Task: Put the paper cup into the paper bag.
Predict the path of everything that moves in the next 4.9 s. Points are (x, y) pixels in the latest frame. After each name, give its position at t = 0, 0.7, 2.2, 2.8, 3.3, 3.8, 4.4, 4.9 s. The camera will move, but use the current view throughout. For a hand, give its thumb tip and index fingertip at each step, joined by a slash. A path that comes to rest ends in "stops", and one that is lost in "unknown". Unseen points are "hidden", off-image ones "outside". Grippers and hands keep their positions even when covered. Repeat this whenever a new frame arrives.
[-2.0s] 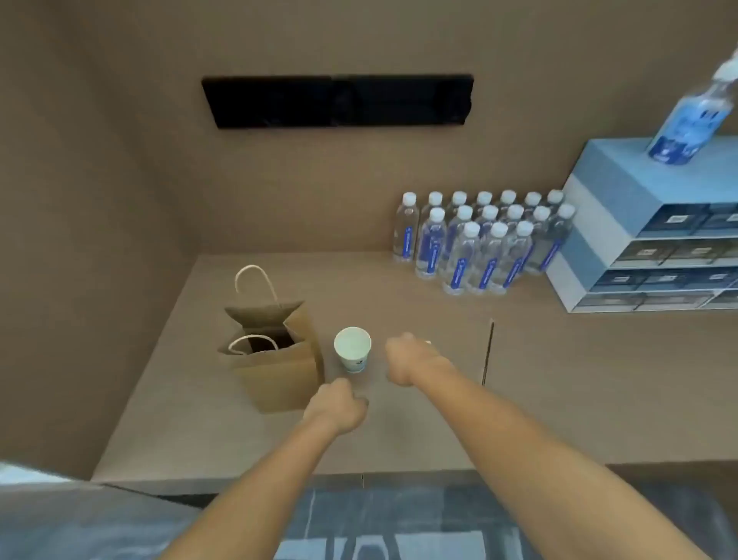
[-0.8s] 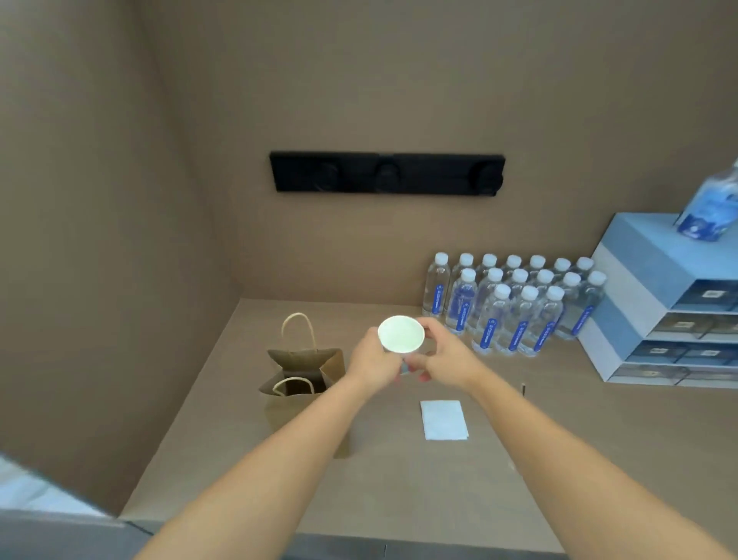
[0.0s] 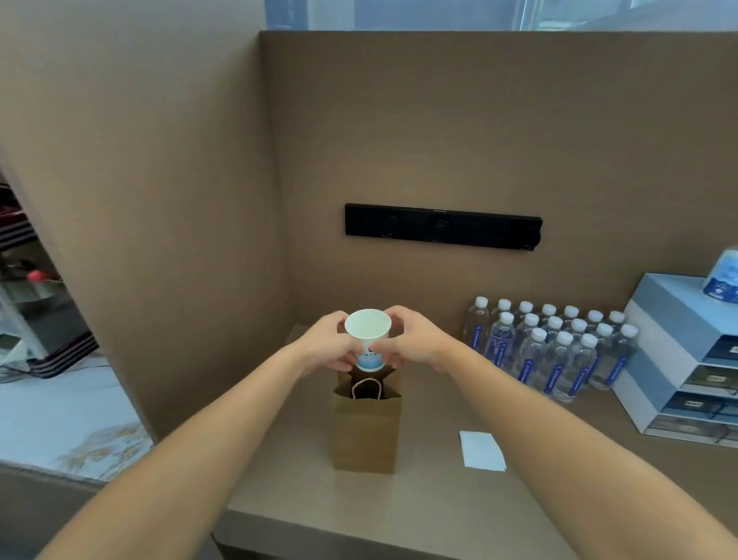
white and blue paper cup: (368, 336) (361, 363) (358, 403) (348, 426) hidden hidden (350, 428) (350, 428)
brown paper bag: (368, 425) (368, 425) (361, 434) (367, 418) (360, 412) (357, 415) (356, 409) (356, 409)
left hand: (362, 350)/(359, 329) (349, 378)/(353, 361) (353, 411)/(339, 422) (337, 431)/(329, 438) (328, 424)/(321, 428) (325, 417)/(321, 417) (348, 369)/(349, 380) (472, 399)/(470, 401)
right hand: (371, 347)/(378, 320) (362, 376)/(368, 356) (363, 416)/(375, 418) (359, 430)/(366, 433) (352, 423)/(353, 427) (358, 419)/(359, 424) (377, 360)/(370, 368) (503, 406)/(502, 412)

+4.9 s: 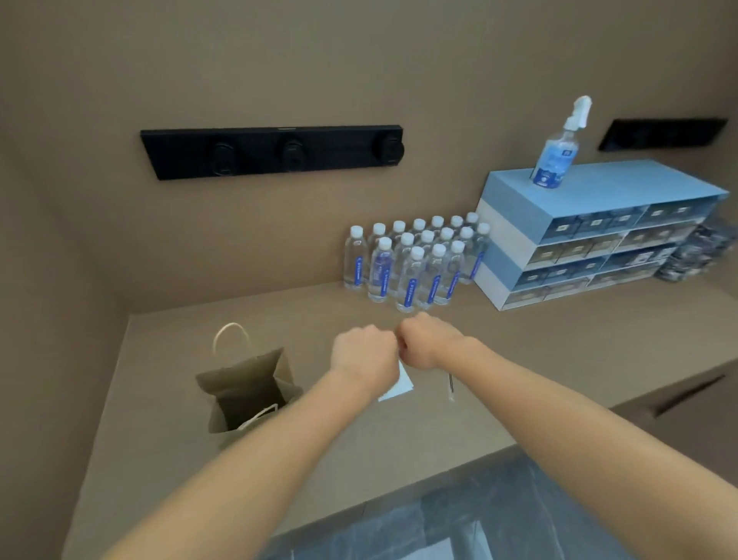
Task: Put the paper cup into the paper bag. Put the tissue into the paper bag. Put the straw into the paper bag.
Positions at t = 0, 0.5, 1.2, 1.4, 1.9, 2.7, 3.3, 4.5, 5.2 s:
white tissue: (399, 384) (380, 381) (383, 393) (373, 391) (269, 353) (235, 381) (241, 401) (270, 414) (270, 414)
thin dark wrapped straw: (451, 384) (451, 384) (451, 384) (451, 384) (451, 384) (451, 384) (451, 384) (441, 346) (384, 365)
left hand: (380, 353)/(379, 354) (352, 434)/(343, 422) (358, 450)/(339, 424) (358, 449)/(339, 422) (356, 445)/(338, 420) (355, 448)/(339, 432) (341, 450)/(341, 446) (356, 451)/(340, 425) (356, 452)/(339, 425)
right hand: (410, 347)/(410, 352) (388, 378)/(386, 370) (384, 398)/(382, 373) (361, 396)/(367, 382) (250, 337)/(254, 345) (241, 365)/(248, 360) (245, 411)/(233, 404) (433, 379)/(428, 368) (421, 400)/(410, 396)

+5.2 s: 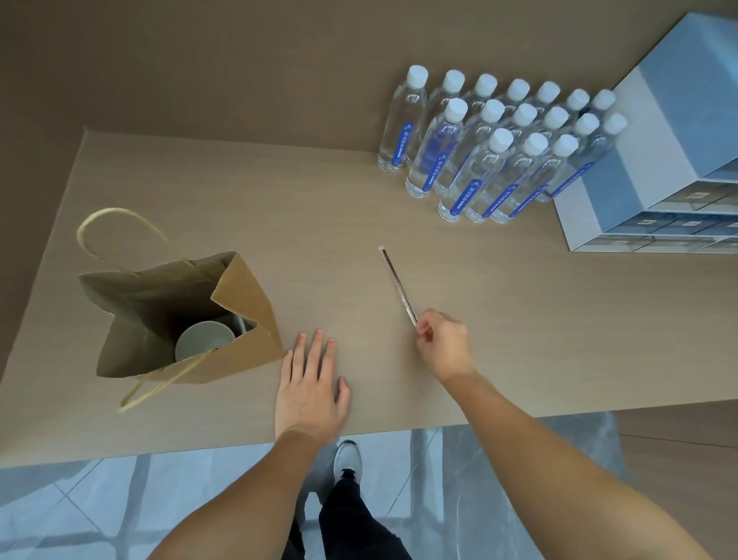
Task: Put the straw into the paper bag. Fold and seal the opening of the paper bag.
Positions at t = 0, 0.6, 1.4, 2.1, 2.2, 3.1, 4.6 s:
brown paper bag: (187, 323) (187, 323) (187, 323) (187, 323) (187, 323) (187, 323) (215, 370)
thin dark wrapped straw: (400, 290) (266, 198) (83, 290) (170, 294) (173, 299) (209, 341) hidden
left hand: (339, 380)/(327, 343) (341, 379)/(327, 342) (341, 379)/(327, 345) (341, 379)/(326, 341) (340, 379)/(328, 341) (314, 397)/(321, 375) (132, 352)/(149, 343)
right hand: (434, 344)/(421, 335) (330, 233)/(314, 201) (154, 310)/(92, 275) (193, 279)/(157, 278) (195, 275)/(162, 279) (294, 299)/(274, 282) (269, 336)/(238, 333)

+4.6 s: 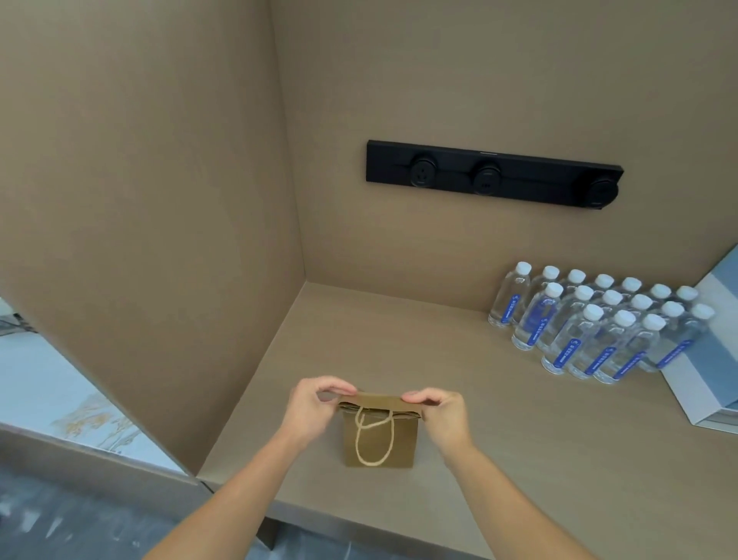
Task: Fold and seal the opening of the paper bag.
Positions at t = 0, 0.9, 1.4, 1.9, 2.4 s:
brown paper bag: (379, 431) (383, 432) (387, 427) (404, 366) (413, 336)
left hand: (334, 404)/(353, 397) (370, 400)/(373, 391) (364, 395)/(367, 389) (376, 332)/(382, 332) (389, 306)/(396, 308)
right hand: (417, 416)/(404, 404) (388, 398)/(381, 394) (418, 400)/(416, 400) (439, 344)/(432, 345) (447, 324)/(436, 322)

